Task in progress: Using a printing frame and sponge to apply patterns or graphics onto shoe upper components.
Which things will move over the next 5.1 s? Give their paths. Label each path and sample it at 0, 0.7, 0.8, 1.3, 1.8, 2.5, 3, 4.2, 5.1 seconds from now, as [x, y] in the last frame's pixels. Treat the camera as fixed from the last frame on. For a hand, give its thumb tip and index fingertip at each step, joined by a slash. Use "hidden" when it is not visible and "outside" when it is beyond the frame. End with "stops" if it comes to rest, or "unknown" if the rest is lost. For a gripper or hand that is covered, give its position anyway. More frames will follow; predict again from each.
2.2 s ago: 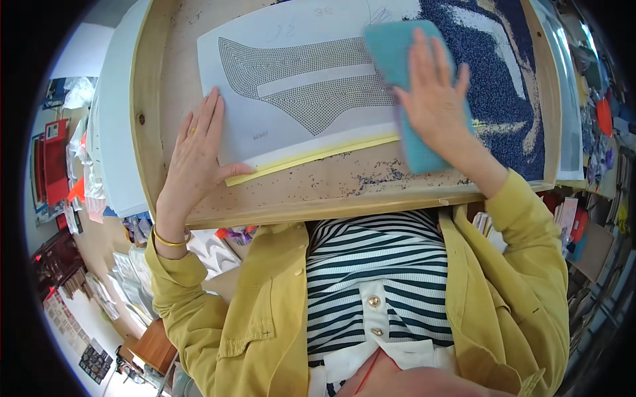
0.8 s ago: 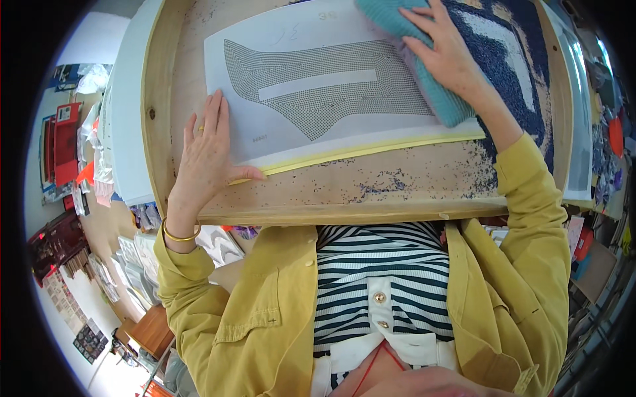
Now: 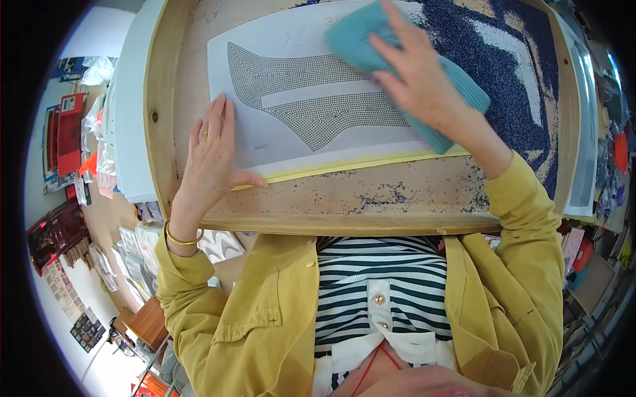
teal cloth-covered sponge: [409, 71] [420, 107] [405, 99] [497, 93] [423, 55] [429, 30] [478, 56] [508, 129] [499, 98]
right hand: [379, 67]/[374, 32] [394, 99]/[401, 59] [376, 95]/[383, 54] [475, 76]/[492, 51] [401, 44]/[390, 15] [380, 26]/outside [448, 39]/[462, 21] [497, 109]/[514, 89] [486, 80]/[497, 62]

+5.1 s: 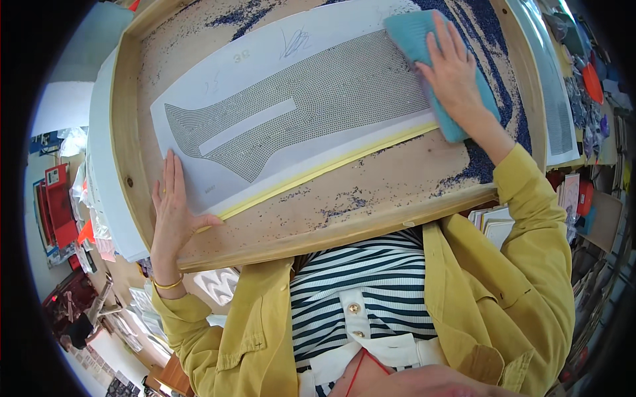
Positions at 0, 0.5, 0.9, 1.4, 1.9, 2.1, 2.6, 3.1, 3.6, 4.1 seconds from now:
teal cloth-covered sponge: [442, 72] [463, 82] [427, 86] [428, 39] [361, 45] [369, 24] [409, 42] [363, 46] [395, 47] [444, 41]
right hand: [424, 59]/[430, 37] [469, 110]/[469, 96] [409, 77]/[412, 46] [412, 36]/[406, 10] [341, 55]/[319, 34] [342, 22]/outside [388, 32]/[378, 13] [333, 48]/[324, 21] [366, 44]/[356, 20] [424, 23]/[429, 3]

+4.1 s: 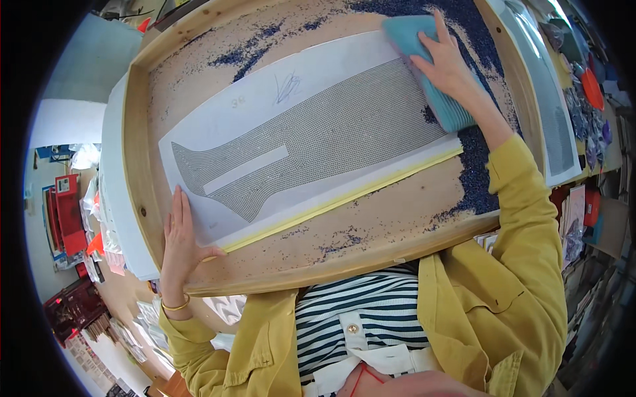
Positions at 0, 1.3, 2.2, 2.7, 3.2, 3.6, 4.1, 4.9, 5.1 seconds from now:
teal cloth-covered sponge: [435, 69] [479, 88] [474, 98] [475, 92] [453, 87] [458, 80] [450, 82] [473, 49] [478, 81]
right hand: [415, 52]/[419, 31] [467, 85]/[466, 64] [462, 70]/[463, 51] [445, 95]/[445, 75] [426, 79]/[421, 60] [446, 65]/[443, 52] [409, 72]/[405, 53] [452, 37]/[453, 33] [464, 61]/[466, 49]

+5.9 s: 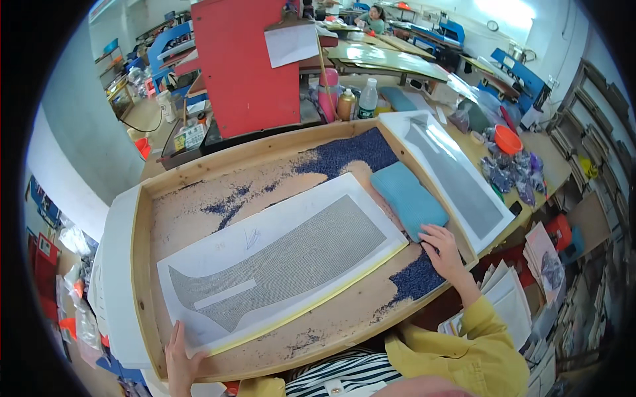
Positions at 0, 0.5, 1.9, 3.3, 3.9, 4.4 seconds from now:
clear adhesive transfer film: [123, 273] [123, 273] [123, 273] [123, 273] [123, 273] [117, 317]
white backing sheet: [123, 273] [123, 273] [123, 273] [123, 273] [123, 273] [118, 305]
left hand: [206, 358]/[181, 325] [190, 342]/[184, 331] [176, 334]/[172, 326] [132, 344]/[119, 324] [156, 351]/[148, 334] [106, 352]/[105, 347]
right hand: [424, 246]/[421, 237] [436, 247]/[431, 240] [463, 253]/[468, 246] [478, 266]/[477, 263] [506, 270]/[511, 266] [383, 198]/[376, 186]

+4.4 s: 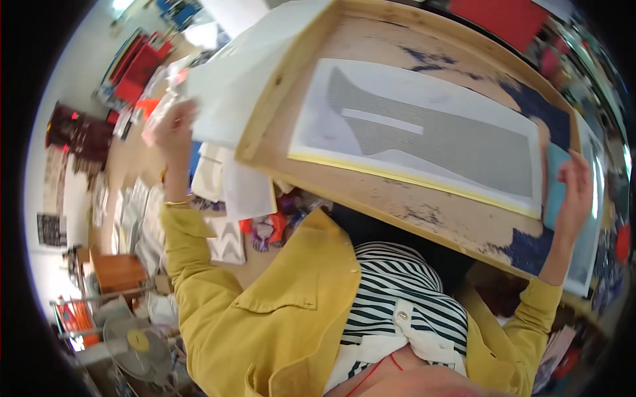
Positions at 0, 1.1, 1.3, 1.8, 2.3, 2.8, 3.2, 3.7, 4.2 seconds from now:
clear adhesive transfer film: [243, 74] [312, 113] [312, 119] [324, 107] [330, 119] [312, 116] [307, 121] [339, 103] [390, 109]
white backing sheet: [243, 74] [307, 112] [305, 118] [276, 105] [274, 105] [265, 108] [259, 109] [290, 94] [257, 103]
left hand: [190, 110]/[192, 105] [323, 182]/[332, 158] [317, 162]/[319, 151] [247, 96]/[243, 72] [285, 102]/[273, 56] [273, 104]/[262, 56] [267, 109]/[257, 61] [307, 104]/[286, 50] [203, 78]/[200, 41]
right hand: [568, 165]/[568, 151] [345, 166]/[339, 169] [344, 171]/[339, 175] [418, 82]/[401, 89] [397, 139]/[391, 140] [402, 155]/[395, 146] [405, 189]/[404, 186] [370, 114]/[357, 117] [477, 40]/[469, 37]

